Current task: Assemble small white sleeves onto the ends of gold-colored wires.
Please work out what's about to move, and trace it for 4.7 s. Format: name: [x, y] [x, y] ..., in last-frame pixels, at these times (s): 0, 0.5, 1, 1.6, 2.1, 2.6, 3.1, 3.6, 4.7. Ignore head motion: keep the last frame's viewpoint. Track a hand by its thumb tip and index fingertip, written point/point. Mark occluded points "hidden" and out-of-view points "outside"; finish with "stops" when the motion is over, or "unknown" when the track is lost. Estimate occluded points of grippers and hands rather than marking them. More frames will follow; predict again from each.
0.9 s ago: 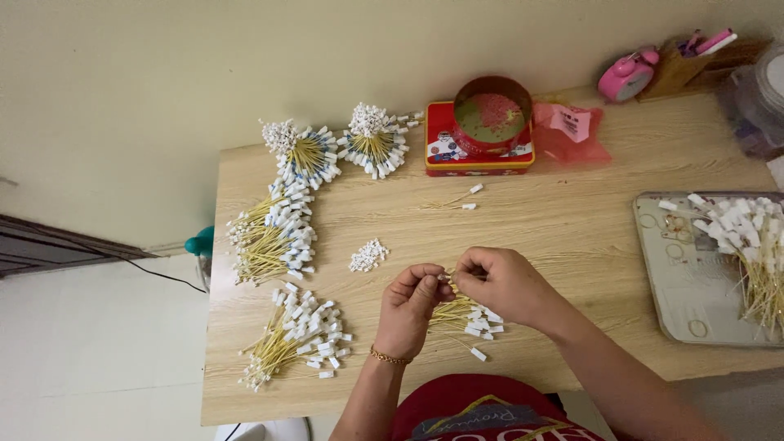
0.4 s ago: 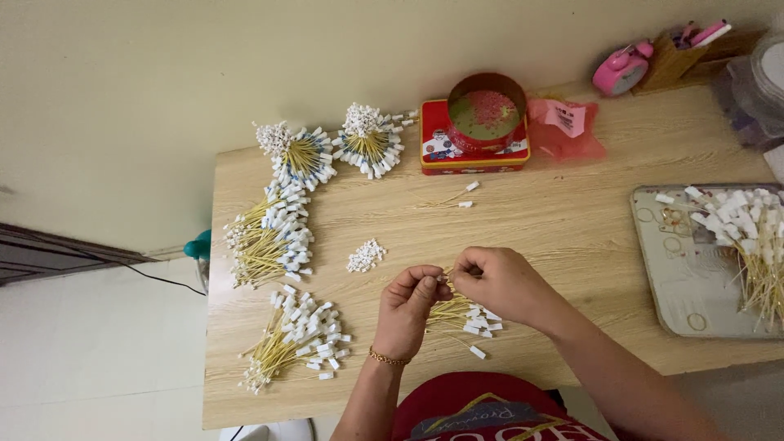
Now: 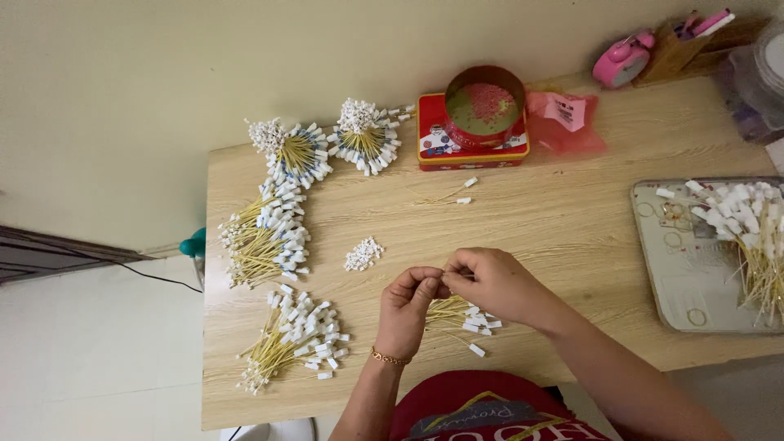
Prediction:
gold wire with white connector: [446, 201] [446, 201] [442, 221] [470, 254] [439, 270] [443, 274] [445, 283] [444, 278] [442, 291]
left hand: [435, 280]/[442, 276] [413, 292]/[410, 285] [417, 264]/[412, 251] [425, 273]/[427, 274] [435, 279]/[438, 272] [437, 280]/[438, 280] [377, 272]/[370, 269] [374, 264]/[370, 266] [428, 287]/[434, 291]
right hand: [445, 280]/[452, 280] [454, 227]/[462, 234] [465, 228]/[467, 222] [516, 248]/[514, 234] [443, 271]/[446, 265] [448, 279]/[450, 278] [449, 284]/[454, 291] [448, 282]/[450, 286] [447, 293]/[451, 293]

